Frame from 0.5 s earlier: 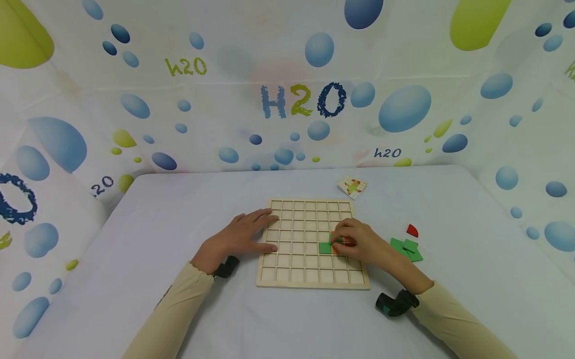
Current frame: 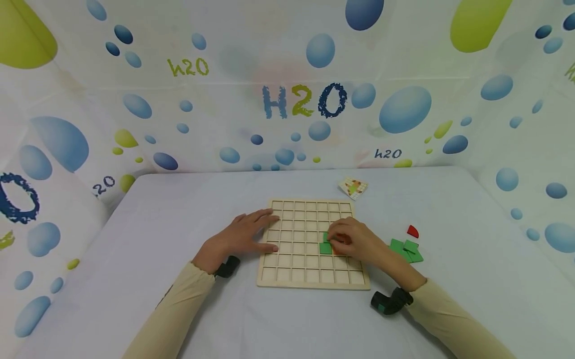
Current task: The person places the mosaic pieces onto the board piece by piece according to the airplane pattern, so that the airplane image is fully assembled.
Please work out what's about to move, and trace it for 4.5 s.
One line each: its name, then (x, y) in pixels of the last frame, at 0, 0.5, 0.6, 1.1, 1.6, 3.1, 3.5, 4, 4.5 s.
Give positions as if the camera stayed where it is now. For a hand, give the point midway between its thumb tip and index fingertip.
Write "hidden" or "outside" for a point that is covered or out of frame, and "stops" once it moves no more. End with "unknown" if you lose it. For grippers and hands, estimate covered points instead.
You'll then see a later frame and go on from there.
right hand: (322, 242) (318, 240) (318, 240) (319, 242) (327, 242) (358, 240) (366, 240) (374, 246) (380, 250)

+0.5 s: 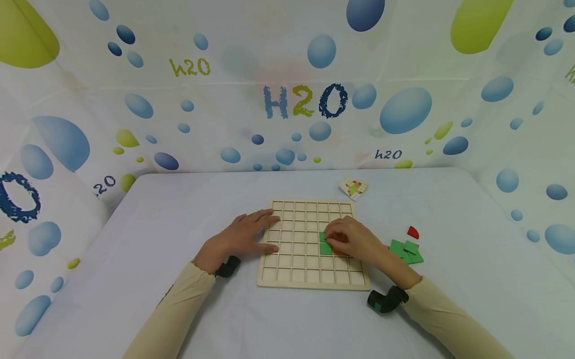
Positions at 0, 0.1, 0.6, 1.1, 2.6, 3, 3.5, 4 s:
right hand: (319, 241) (318, 240) (320, 243) (327, 242) (358, 240) (366, 240) (374, 246) (381, 250)

